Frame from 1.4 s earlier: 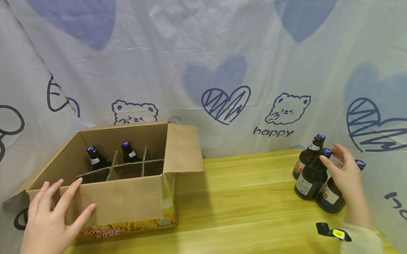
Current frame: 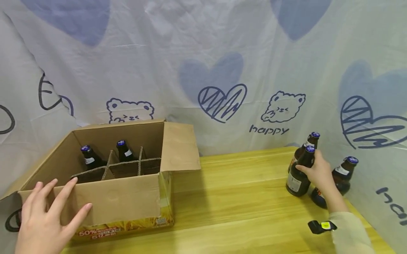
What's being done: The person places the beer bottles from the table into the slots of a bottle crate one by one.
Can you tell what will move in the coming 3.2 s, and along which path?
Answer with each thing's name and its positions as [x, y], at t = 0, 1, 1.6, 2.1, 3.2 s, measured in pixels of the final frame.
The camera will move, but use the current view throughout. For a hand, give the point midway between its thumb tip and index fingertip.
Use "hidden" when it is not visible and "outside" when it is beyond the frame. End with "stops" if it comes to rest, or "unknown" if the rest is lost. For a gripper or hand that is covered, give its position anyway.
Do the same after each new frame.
brown beer bottle with blue cap: [300, 174] [285, 169] [273, 158] [256, 142] [200, 105]
right hand: [296, 157] [280, 154] [269, 144] [253, 127] [197, 87]

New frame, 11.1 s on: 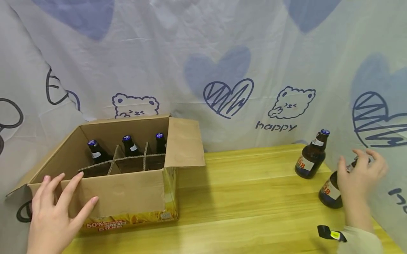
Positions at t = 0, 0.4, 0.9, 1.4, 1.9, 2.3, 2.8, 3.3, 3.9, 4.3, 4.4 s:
brown beer bottle with blue cap: [335, 188] [335, 188] [338, 184] [337, 185] [335, 180] [327, 170] [305, 158] [276, 139] [249, 117] [218, 106] [208, 104]
right hand: [340, 151] [351, 165] [343, 170] [341, 170] [334, 164] [326, 153] [305, 140] [276, 122] [245, 98] [212, 88] [206, 86]

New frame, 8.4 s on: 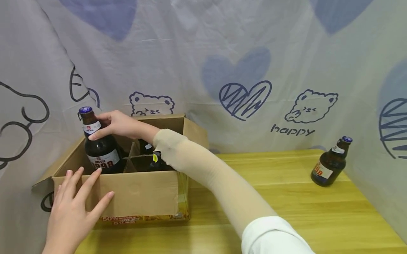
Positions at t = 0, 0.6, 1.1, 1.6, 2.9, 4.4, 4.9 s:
brown beer bottle with blue cap: [100, 145] [106, 142] [104, 145] [108, 148] [107, 167] stops
right hand: [97, 128] [102, 123] [98, 128] [103, 134] unknown

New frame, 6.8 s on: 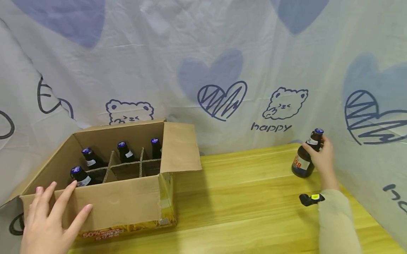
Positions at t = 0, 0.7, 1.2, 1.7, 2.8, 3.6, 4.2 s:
brown beer bottle with blue cap: [307, 155] [306, 155] [298, 156] [287, 149] [245, 132] [195, 113] [141, 110]
right hand: [306, 138] [304, 139] [296, 139] [286, 132] [240, 112] [191, 88] [139, 81]

